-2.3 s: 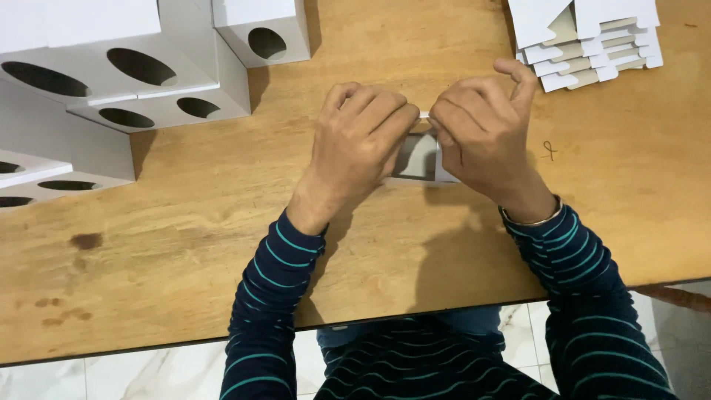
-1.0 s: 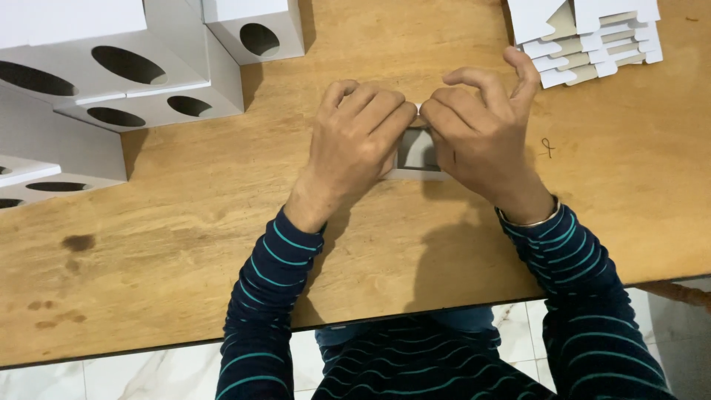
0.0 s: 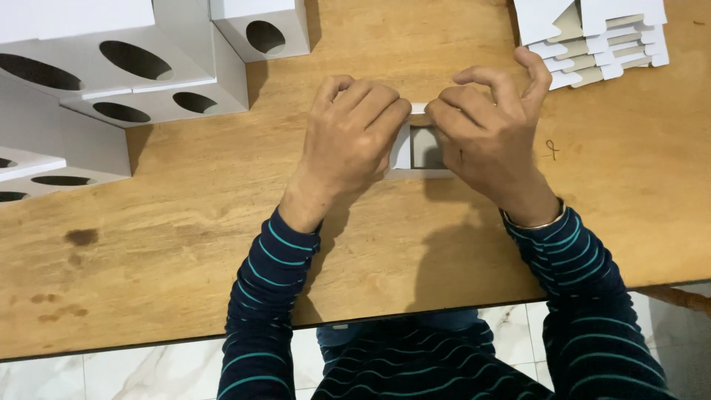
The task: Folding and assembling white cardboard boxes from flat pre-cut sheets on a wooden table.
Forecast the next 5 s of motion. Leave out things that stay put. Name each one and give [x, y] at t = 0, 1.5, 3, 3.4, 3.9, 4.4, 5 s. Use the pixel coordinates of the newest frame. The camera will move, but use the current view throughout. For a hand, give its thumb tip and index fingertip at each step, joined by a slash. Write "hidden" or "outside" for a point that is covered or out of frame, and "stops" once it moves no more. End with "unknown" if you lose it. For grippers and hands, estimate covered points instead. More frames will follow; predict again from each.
white cardboard box with oval window: [420, 140] [393, 109] [391, 95] stops
left hand: [404, 109]/[402, 112] [370, 97]/[366, 96] [371, 119]/[353, 123] [344, 125]/[357, 129] [344, 130]/[354, 137] [355, 131]/[361, 137] [354, 119]/[366, 111]
right hand: [444, 97]/[433, 112] [449, 96]/[449, 99] [441, 108]/[438, 108] [440, 106]/[440, 115] [440, 114]/[445, 125] [431, 121]/[441, 111] [426, 124]/[428, 113]

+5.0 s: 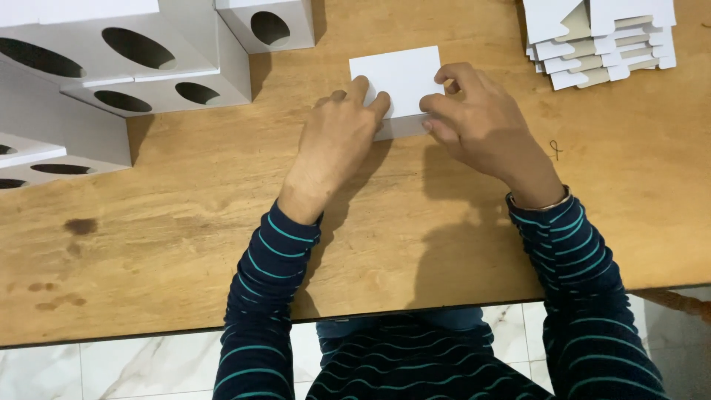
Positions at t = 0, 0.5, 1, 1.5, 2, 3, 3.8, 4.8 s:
white cardboard box with oval window: [398, 91] [394, 91] [406, 110] [389, 102] [374, 74] outside stops
left hand: [357, 115]/[370, 108] [343, 109]/[352, 95] [411, 183]/[400, 88] [374, 127]/[380, 79] [349, 111]/[323, 80] [304, 42]/[257, 9] stops
right hand: [429, 122]/[432, 111] [415, 139]/[427, 91] [413, 201]/[398, 170] [394, 144]/[413, 72] [376, 130]/[429, 38] [290, 6]/outside [292, 5]/outside [291, 27]/outside

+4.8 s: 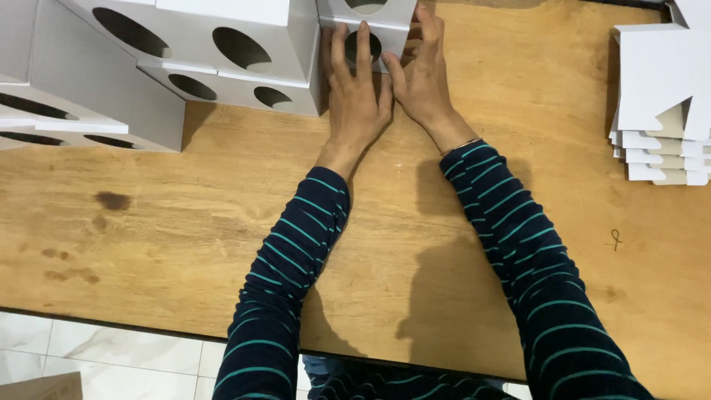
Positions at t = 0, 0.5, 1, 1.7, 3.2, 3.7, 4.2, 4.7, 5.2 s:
white cardboard box with oval window: [367, 7] [365, 11] [368, 10] [367, 9] [103, 95] stops
flat white pre-cut box sheet with oval window: [669, 76] [669, 76] [669, 76] [669, 76] [669, 76] [538, 49] [438, 28] [438, 36] [458, 75]
left hand: [389, 70]/[363, 28] [386, 76]/[370, 28] [385, 70]/[370, 27] [383, 73]/[371, 27] [395, 89]/[387, 47] [430, 94]/[402, 48] [421, 63]/[396, 38] [411, 69]/[392, 36] [420, 130]/[403, 71]
right hand: [384, 52]/[418, 10] [387, 55]/[416, 16] [373, 57]/[422, 8] [379, 64]/[422, 8] [388, 80]/[443, 19] unknown

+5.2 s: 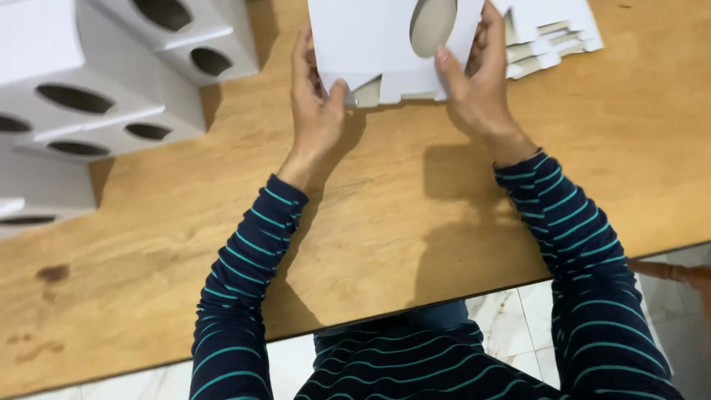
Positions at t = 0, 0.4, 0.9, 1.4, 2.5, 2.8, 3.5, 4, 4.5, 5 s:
flat white pre-cut box sheet with oval window: [394, 39] [402, 68] [394, 69] [405, 77] [404, 88] [411, 93] [405, 111] stops
left hand: [337, 84]/[303, 27] [395, 123]/[326, 63] [376, 125]/[378, 138] [359, 103]/[363, 99] [332, 101]/[352, 105] [347, 96]/[343, 122] [340, 88]/[341, 87] [339, 86]/[339, 82] stops
right hand: [439, 51]/[480, 3] [419, 102]/[471, 52] [449, 108]/[469, 60] [446, 93]/[461, 92] [480, 105]/[461, 123] [471, 82]/[451, 78] [459, 81]/[454, 95] [460, 81]/[462, 103] [457, 84]/[463, 107] [455, 83]/[457, 102]

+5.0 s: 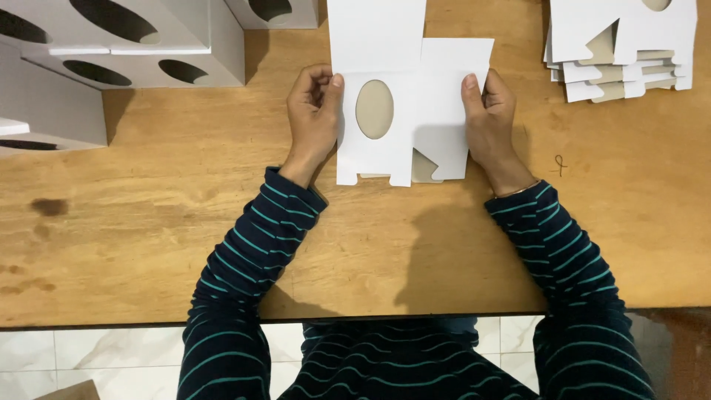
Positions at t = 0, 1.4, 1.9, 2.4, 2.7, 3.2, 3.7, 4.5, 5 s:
flat white pre-cut box sheet with oval window: [409, 104] [412, 101] [414, 98] [415, 97] [417, 96] [423, 92] [422, 90] stops
left hand: [338, 77]/[336, 74] [345, 79]/[340, 83] [346, 80]/[342, 85] [348, 81]/[343, 92] [351, 82]/[344, 94] [354, 85]/[349, 94] [354, 86]/[348, 96] [354, 87]/[347, 103] [356, 89]/[348, 103]
right hand: [468, 76]/[469, 97] [477, 75]/[482, 103] [480, 74]/[485, 104] [481, 74]/[484, 103] [484, 74]/[481, 99] [491, 68]/[488, 96] [492, 68]/[492, 97] [494, 65]/[493, 95] [497, 62]/[494, 92]

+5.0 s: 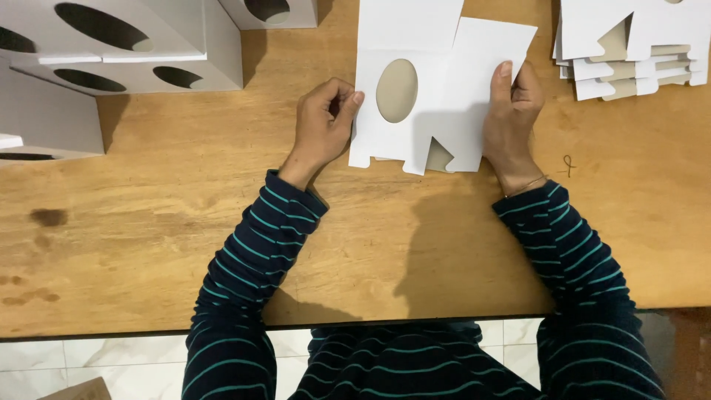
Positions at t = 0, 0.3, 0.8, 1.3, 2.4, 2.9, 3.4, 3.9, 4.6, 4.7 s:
flat white pre-cut box sheet with oval window: [431, 88] [423, 76] [430, 73] [434, 70] [415, 72] [420, 78] [421, 80] [421, 83] [418, 81] [416, 78]
left hand: [360, 93]/[352, 108] [350, 85]/[345, 101] [357, 90]/[351, 108] [361, 94]/[352, 108] [354, 85]/[349, 92] [360, 94]/[357, 76] [363, 93]/[355, 87] [364, 96]/[359, 86] [358, 90]/[352, 86] [356, 88]/[350, 85]
right hand: [507, 63]/[504, 93] [491, 68]/[489, 88] [498, 66]/[492, 79] [503, 66]/[495, 79] [496, 68]/[494, 70] [497, 62]/[497, 65] [499, 61]/[496, 64] [500, 61]/[499, 66] [497, 62]/[496, 69] [494, 64]/[494, 69]

